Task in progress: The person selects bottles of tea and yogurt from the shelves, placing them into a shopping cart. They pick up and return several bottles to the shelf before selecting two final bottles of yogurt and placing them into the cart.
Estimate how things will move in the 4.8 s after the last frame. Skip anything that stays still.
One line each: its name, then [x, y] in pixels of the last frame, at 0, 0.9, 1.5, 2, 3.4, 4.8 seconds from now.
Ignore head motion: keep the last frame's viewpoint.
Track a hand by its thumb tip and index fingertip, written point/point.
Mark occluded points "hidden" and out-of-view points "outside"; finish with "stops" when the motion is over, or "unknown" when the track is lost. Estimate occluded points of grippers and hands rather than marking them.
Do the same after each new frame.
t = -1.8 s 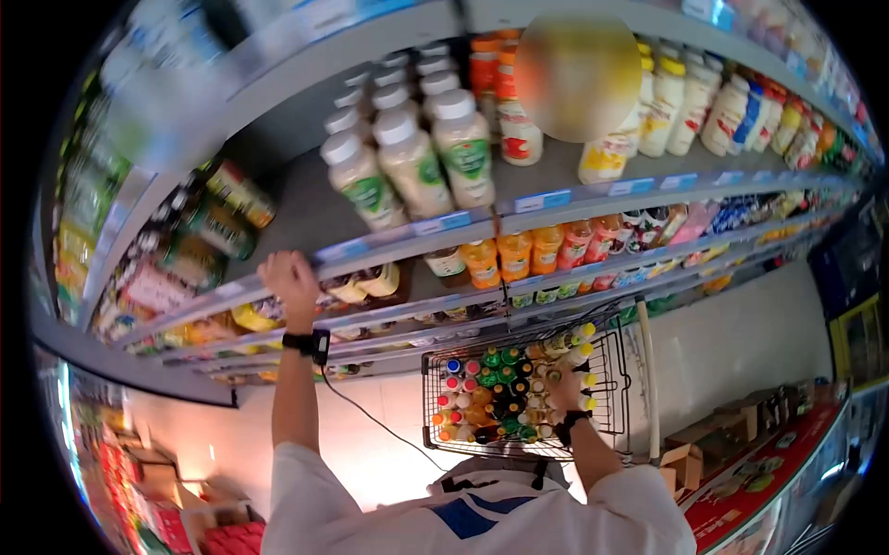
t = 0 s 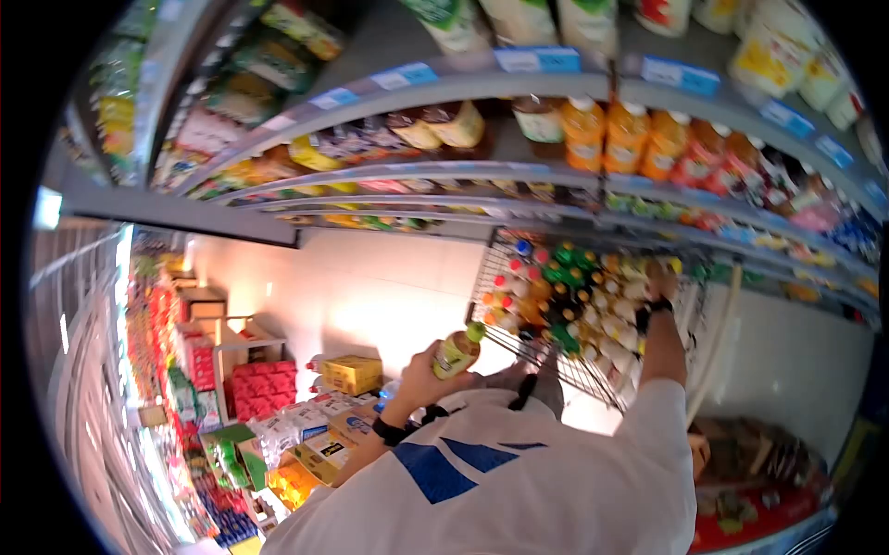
green-capped tea bottle: [456, 352] [234, 137] [312, 19] [301, 12] [304, 28] [304, 28]
green-capped tea bottle: hidden [633, 295] [410, 203] [270, 43] [337, 9] [337, 9]
left hand: [471, 372]/[453, 345] [228, 142]/[232, 125] [314, 13]/[299, 7] [308, 34]/[289, 20] [293, 80]/[289, 74] [467, 346]/[473, 322]
right hand: [657, 263]/[659, 257] [628, 293]/[635, 292] [372, 223]/[373, 190] [234, 34]/[218, 25] [478, 325]/[485, 315] [584, 358]/[603, 356]

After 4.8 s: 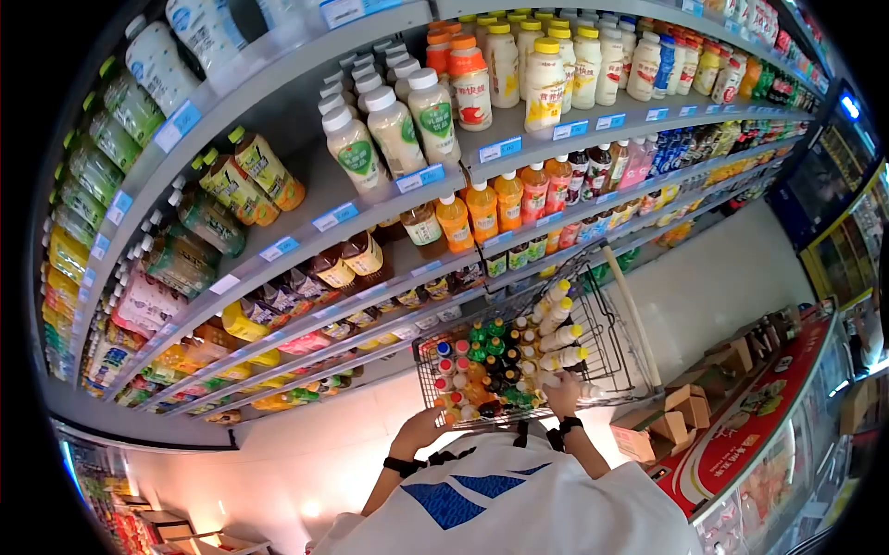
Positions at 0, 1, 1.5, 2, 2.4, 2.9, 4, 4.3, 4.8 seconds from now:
white-capped yogurt bottle with red label: [578, 393] [495, 418] [540, 415] [522, 402] [517, 424] [531, 404] [654, 387] [660, 387] [649, 407]
white-capped yogurt bottle with red label: [575, 379] [575, 379] [571, 388] [574, 391] [572, 392] [599, 341] [718, 322] [727, 221] [676, 80]
left hand: [452, 424]/[444, 407] [460, 443]/[483, 410] [537, 451]/[541, 413] [539, 442]/[533, 412] [541, 449]/[536, 421] [554, 424]/[549, 399] [673, 387]/[658, 377] [681, 387]/[662, 376] [672, 402]/[650, 393]
right hand: [543, 383]/[555, 372] [592, 353]/[600, 346] [586, 377]/[587, 375] [584, 391]/[588, 385] [574, 391]/[581, 380] [635, 341]/[635, 343] [709, 310]/[708, 298] [724, 203]/[720, 189] [665, 56]/[663, 45]

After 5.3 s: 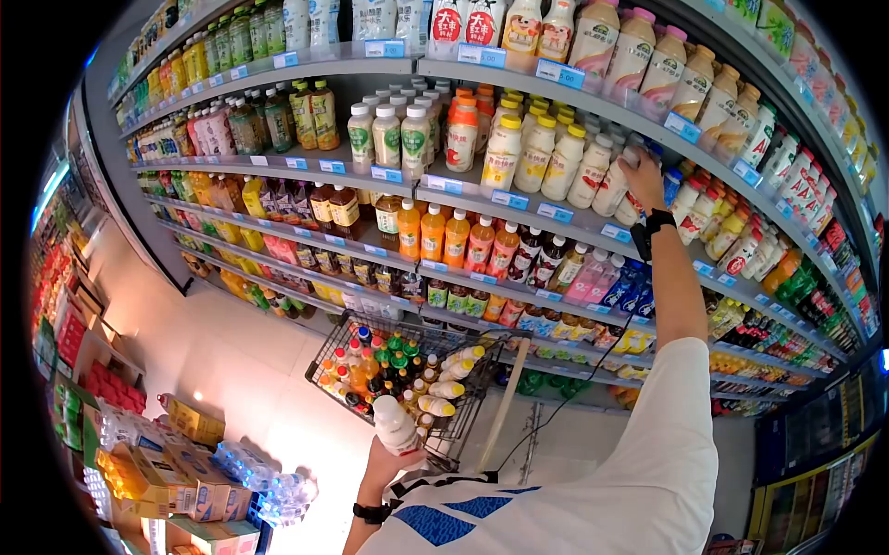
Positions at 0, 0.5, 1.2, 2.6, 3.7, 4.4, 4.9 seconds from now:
white-capped yogurt bottle with red label: [397, 427] [464, 353] [608, 198] hidden [599, 186] stops
yellow-capped yogurt bottle: [436, 407] [436, 407] [436, 407] [429, 400] [506, 191] [549, 165] hidden
wire shopping cart: [403, 382] [403, 382] [403, 382] [414, 380] [422, 385] [420, 384] hidden
left hand: [426, 452]/[413, 428] [478, 387]/[462, 357] [423, 443]/[407, 424] [446, 413]/[450, 406] [503, 215]/[493, 184] [565, 155]/[560, 129] unknown
right hand: [621, 156]/[636, 146] [464, 372]/[469, 328] [607, 189]/[633, 177] [499, 404]/[520, 385] stops

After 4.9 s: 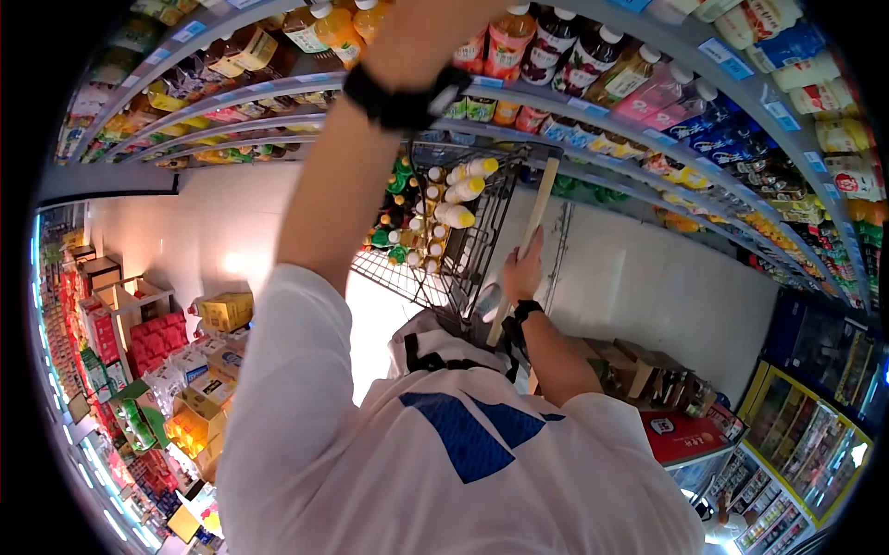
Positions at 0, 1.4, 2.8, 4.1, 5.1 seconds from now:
yellow-capped yogurt bottle: [454, 215] [423, 251] outside outside outside
yellow-capped yogurt bottle: [464, 190] [464, 190] [464, 190] [464, 190] [440, 240]

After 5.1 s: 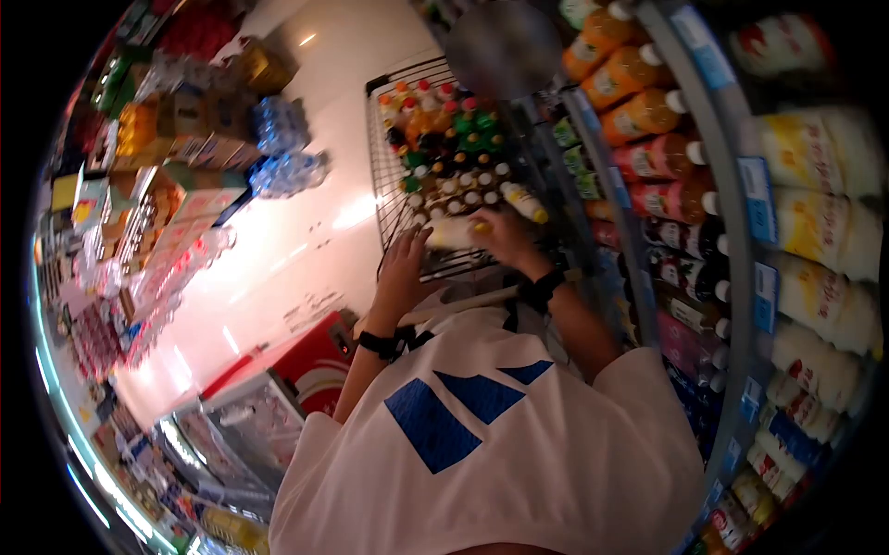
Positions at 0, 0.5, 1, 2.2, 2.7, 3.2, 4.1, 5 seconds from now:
yellow-capped yogurt bottle: [456, 232] [422, 265] [412, 275] [755, 76] hidden [826, 66] hidden hidden
yellow-capped yogurt bottle: [524, 203] [517, 197] [511, 193] [503, 205] [502, 214] [499, 212] [499, 211] [508, 220]
left hand: [438, 268]/[430, 238] [430, 283]/[414, 253] [425, 293]/[408, 266] [805, 175]/[800, 56] unknown
right hand: [468, 231]/[471, 216] [517, 203]/[515, 187] [515, 187]/[517, 190] [507, 215]/[524, 213] [505, 228]/[521, 220] [504, 225]/[521, 221] [504, 224]/[520, 219] [511, 233]/[527, 225]

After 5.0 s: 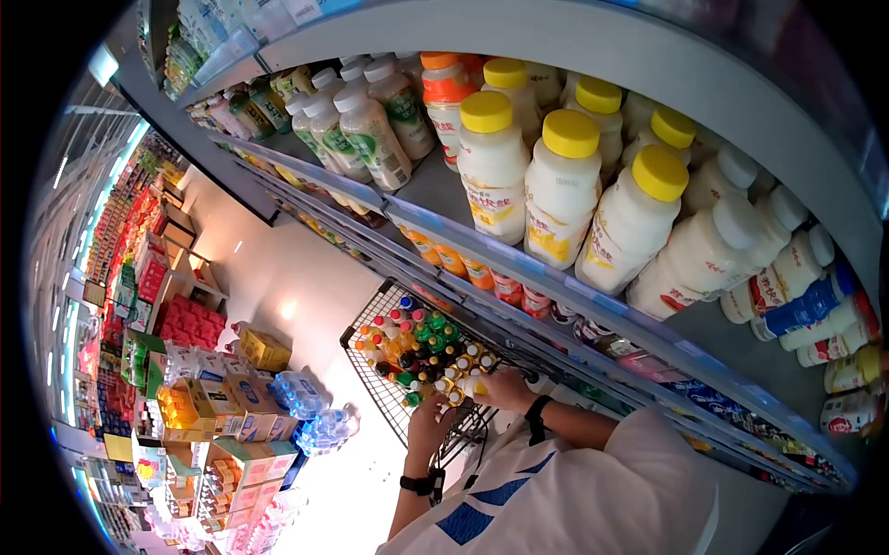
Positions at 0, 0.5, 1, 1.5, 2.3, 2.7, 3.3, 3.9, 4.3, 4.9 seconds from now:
yellow-capped yogurt bottle: [472, 386] [455, 393] [380, 170] [431, 143] hidden hidden [437, 151] [437, 151] [437, 151] hidden
wire shopping cart: [428, 368] [428, 368] [428, 368] [428, 368] [428, 368] [428, 368] [408, 389] [417, 386] [432, 401] [456, 412]
left hand: [454, 406]/[446, 394] [478, 395]/[451, 368] [420, 196]/[369, 155] [449, 155]/[430, 124] [460, 445]/[451, 428] [456, 449]/[450, 434] [443, 489]/[444, 473] [381, 492]/[358, 473] [398, 492]/[389, 479] [400, 502]/[393, 491]
right hand: [474, 393]/[484, 380] [461, 407]/[473, 385] [694, 352]/[700, 342] [686, 350]/[690, 343] [686, 338]/[692, 331] [682, 334]/[688, 329] [496, 415]/[499, 404] [458, 466]/[467, 473] [471, 472]/[478, 476] [508, 485]/[507, 483]

